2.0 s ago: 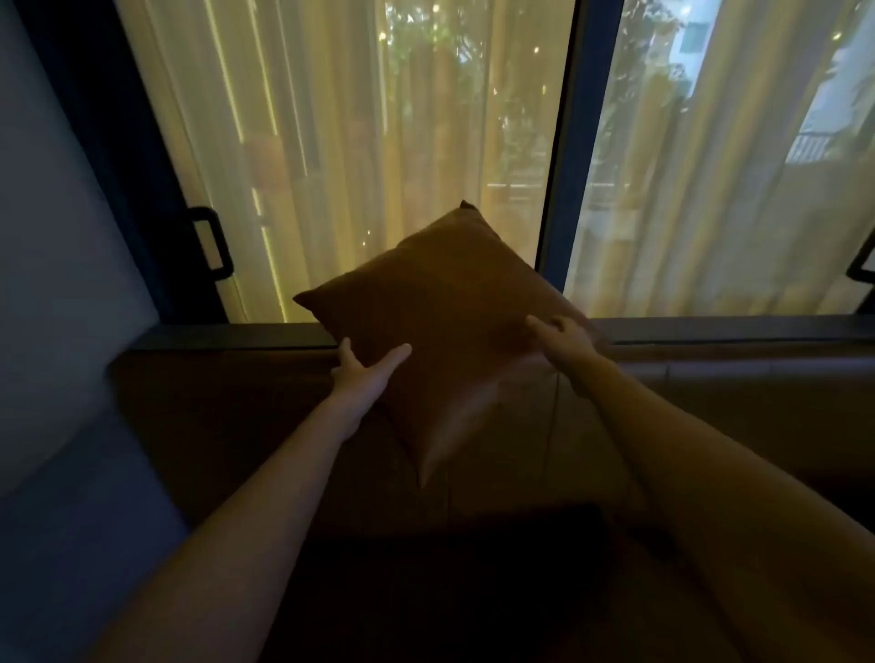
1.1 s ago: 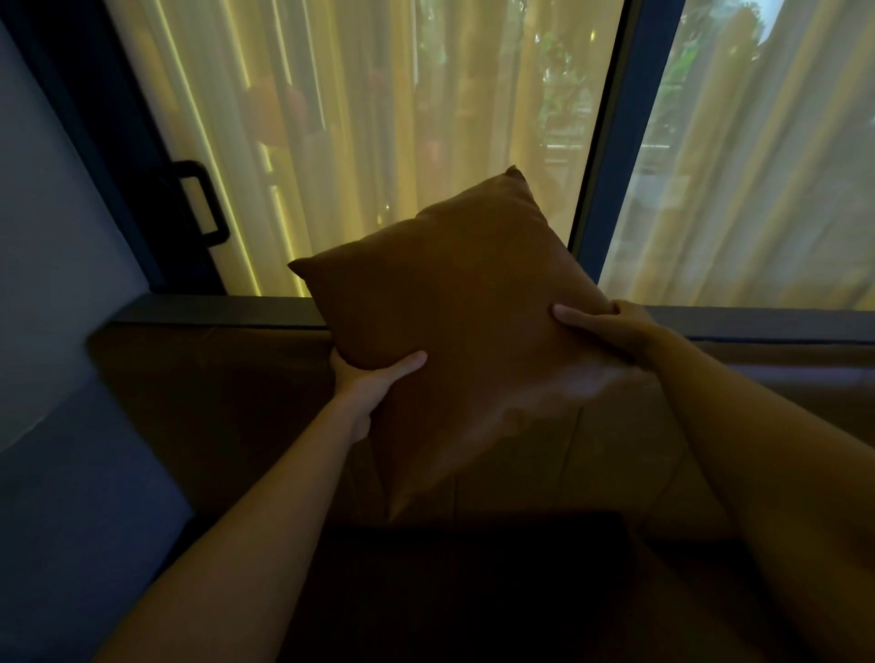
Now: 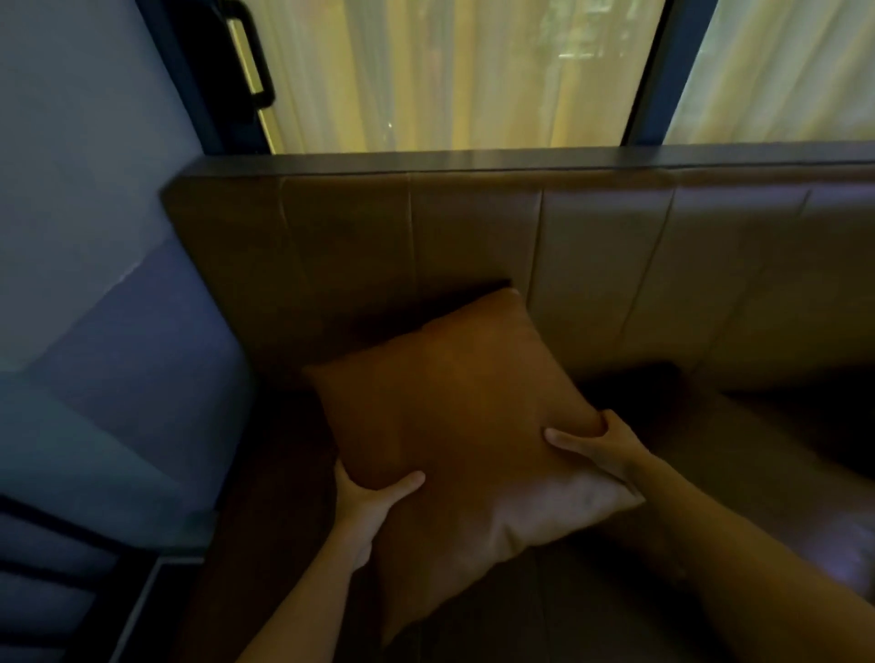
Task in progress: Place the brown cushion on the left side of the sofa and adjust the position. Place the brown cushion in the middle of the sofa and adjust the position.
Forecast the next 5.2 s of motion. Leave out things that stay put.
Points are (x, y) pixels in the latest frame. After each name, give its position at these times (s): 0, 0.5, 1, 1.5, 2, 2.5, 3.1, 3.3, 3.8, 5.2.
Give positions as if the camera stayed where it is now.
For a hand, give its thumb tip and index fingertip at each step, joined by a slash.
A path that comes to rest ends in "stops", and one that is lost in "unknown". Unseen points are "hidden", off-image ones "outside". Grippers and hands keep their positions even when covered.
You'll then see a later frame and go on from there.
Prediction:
reddish-brown leather cushion: (458, 444) (437, 506) (433, 509) (431, 500) stops
dark brown leather cushion: (759, 492) (759, 492) (759, 492) (759, 492) (759, 492) (759, 492) (722, 517) (722, 514) (685, 523) (589, 505)
left hand: (431, 476)/(357, 437) (404, 519)/(348, 494) (405, 530)/(343, 503) (418, 503)/(353, 483) (634, 476)/(562, 469) (735, 522)/(629, 513) (727, 529)/(620, 529) (731, 522)/(619, 514) (698, 517)/(591, 512) outside
right hand: (544, 435)/(584, 416) (501, 491)/(539, 480) (503, 503)/(534, 483) (517, 477)/(542, 455) (717, 448)/(722, 427) (824, 467)/(833, 452) (808, 462)/(799, 448) (817, 458)/(803, 445) (780, 468)/(782, 455) outside

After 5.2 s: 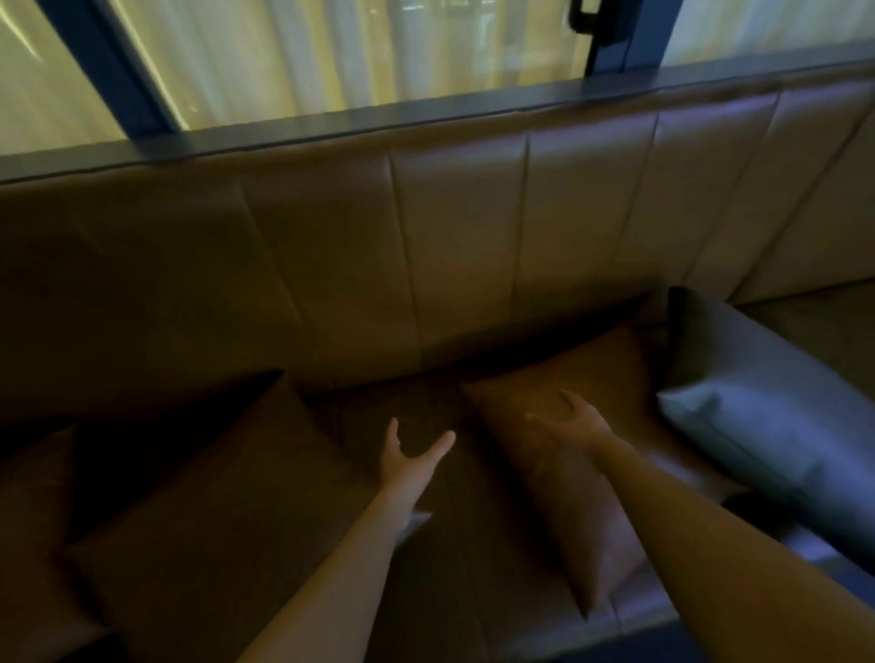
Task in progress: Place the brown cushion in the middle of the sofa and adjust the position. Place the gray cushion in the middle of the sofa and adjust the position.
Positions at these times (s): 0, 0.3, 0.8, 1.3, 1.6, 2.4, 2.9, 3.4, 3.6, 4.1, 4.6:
reddish-brown leather cushion: (588, 444) (588, 444) (569, 451) (571, 451) (580, 453) (478, 451) (469, 452) (469, 438) stops
left hand: (450, 431)/(396, 414) (543, 443)/(477, 435) (594, 463)/(519, 460) (560, 421)/(495, 422) (555, 420)/(484, 420) (439, 424)/(384, 427) (426, 429)/(374, 432) (458, 403)/(398, 405) (517, 385)/(456, 386) (683, 417)/(618, 437) (751, 406)/(658, 457)
right hand: (520, 411)/(558, 386) (592, 443)/(619, 421) (640, 468)/(709, 458) (654, 461)/(697, 504) (649, 459)/(697, 506) (528, 463)/(579, 503) (511, 468)/(567, 503) (557, 417)/(595, 431) (589, 412)/(638, 404) (697, 384)/(738, 378) (756, 364)/(771, 356)

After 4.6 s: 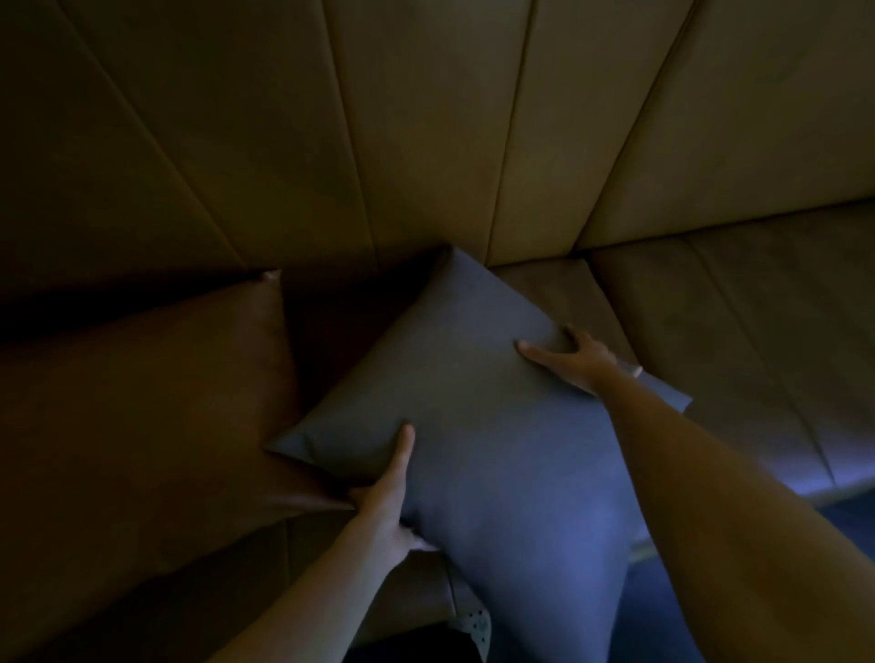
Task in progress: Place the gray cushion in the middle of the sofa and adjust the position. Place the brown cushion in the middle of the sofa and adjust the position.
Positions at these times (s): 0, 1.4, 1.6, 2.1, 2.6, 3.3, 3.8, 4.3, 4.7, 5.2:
reddish-brown leather cushion: (144, 437) (144, 437) (144, 437) (144, 437) (144, 437) (158, 445) (180, 411) (185, 326) (185, 323) (194, 304)
gray cushion: (499, 437) (509, 363) (512, 280) (489, 248) stops
left hand: (435, 420)/(380, 457) (458, 333)/(410, 312) (452, 273)/(397, 239) (430, 255)/(366, 223) (355, 257)/(302, 236) (57, 395)/outside (50, 389)/(3, 382) (58, 346)/outside (73, 340)/(18, 312) (87, 330)/(27, 297)
right hand: (520, 340)/(568, 324) (608, 292)/(639, 296) (616, 240)/(651, 241) (570, 245)/(617, 226) (520, 246)/(560, 251) (208, 377)/(290, 366) (243, 382)/(326, 359) (250, 363)/(317, 313) (233, 341)/(315, 303) (246, 330)/(326, 291)

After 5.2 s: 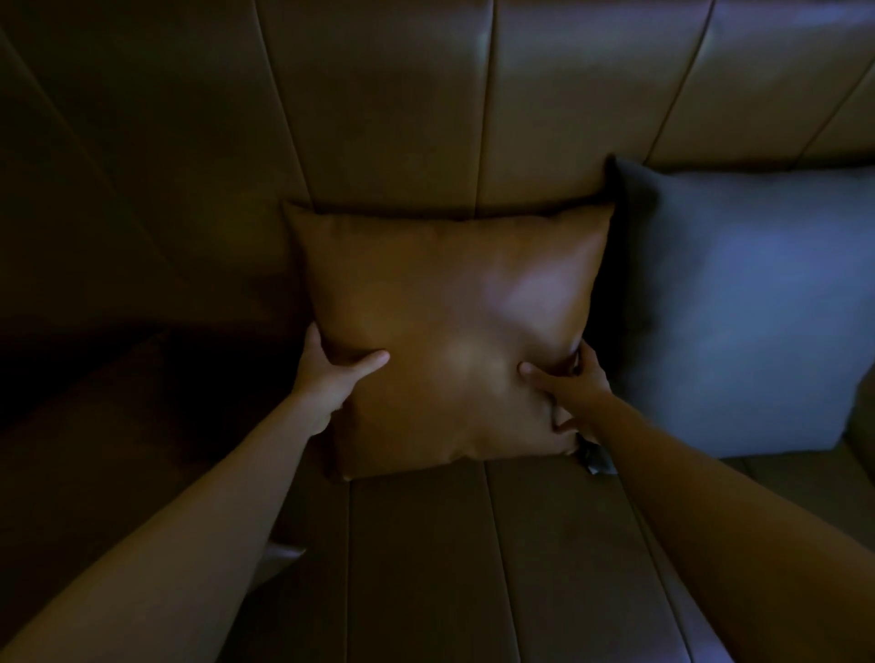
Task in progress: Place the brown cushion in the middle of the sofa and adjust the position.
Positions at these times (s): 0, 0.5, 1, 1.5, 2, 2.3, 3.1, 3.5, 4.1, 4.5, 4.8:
dark brown leather cushion: (109, 478) (109, 478) (109, 478) (109, 478) (106, 553) (118, 548) (111, 391) (130, 369) (161, 353) (153, 362) (153, 363)
left hand: (391, 349)/(321, 313) (384, 351)/(314, 317) (380, 346)/(300, 316) (163, 379)/(95, 365) outside outside outside outside outside outside outside
right hand: (520, 365)/(574, 336) (521, 371)/(567, 341) (514, 361)/(562, 338) (355, 334)/(412, 313) (100, 473)/(211, 433) (79, 480)/(198, 438) (133, 442)/(226, 380) (167, 422)/(239, 373) (204, 405)/(269, 355) (202, 408)/(273, 357) (185, 391)/(274, 348)

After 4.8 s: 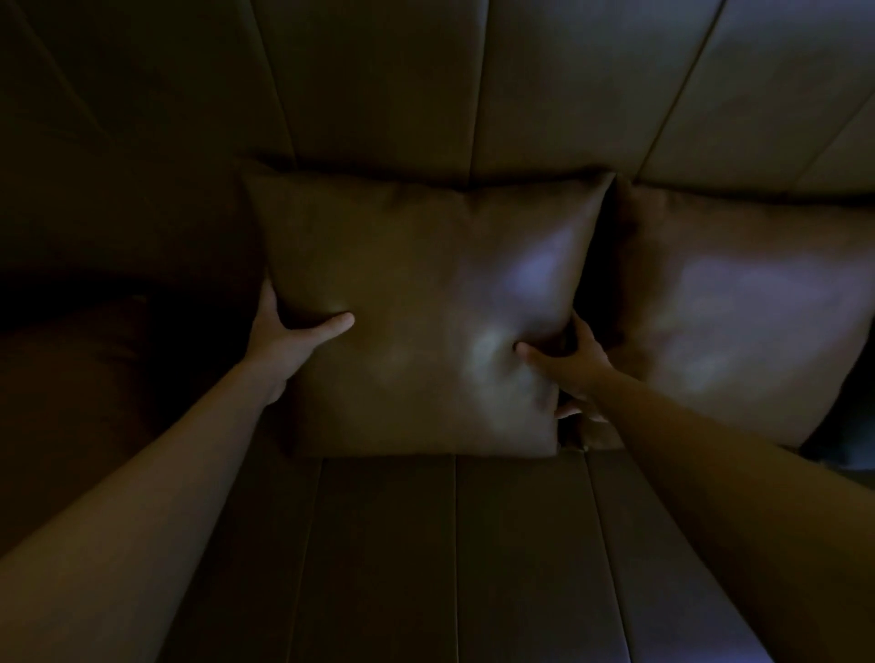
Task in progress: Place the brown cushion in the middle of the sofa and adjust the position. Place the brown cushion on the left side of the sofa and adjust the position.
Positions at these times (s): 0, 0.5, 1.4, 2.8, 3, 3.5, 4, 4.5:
reddish-brown leather cushion: (66, 407) (66, 407) (66, 407) (66, 359) (104, 314) (103, 321) (93, 305) (38, 302)
dark brown leather cushion: (427, 317) (430, 320) (447, 319) stops
left hand: (354, 313)/(276, 262) (359, 328)/(269, 292) outside outside outside outside outside outside
right hand: (516, 346)/(569, 314) (521, 349)/(571, 329) (155, 373)/(234, 359) (85, 437)/(181, 392) (136, 399)/(207, 367) (119, 379)/(227, 333) (132, 368)/(227, 326) (97, 314)/(192, 303)

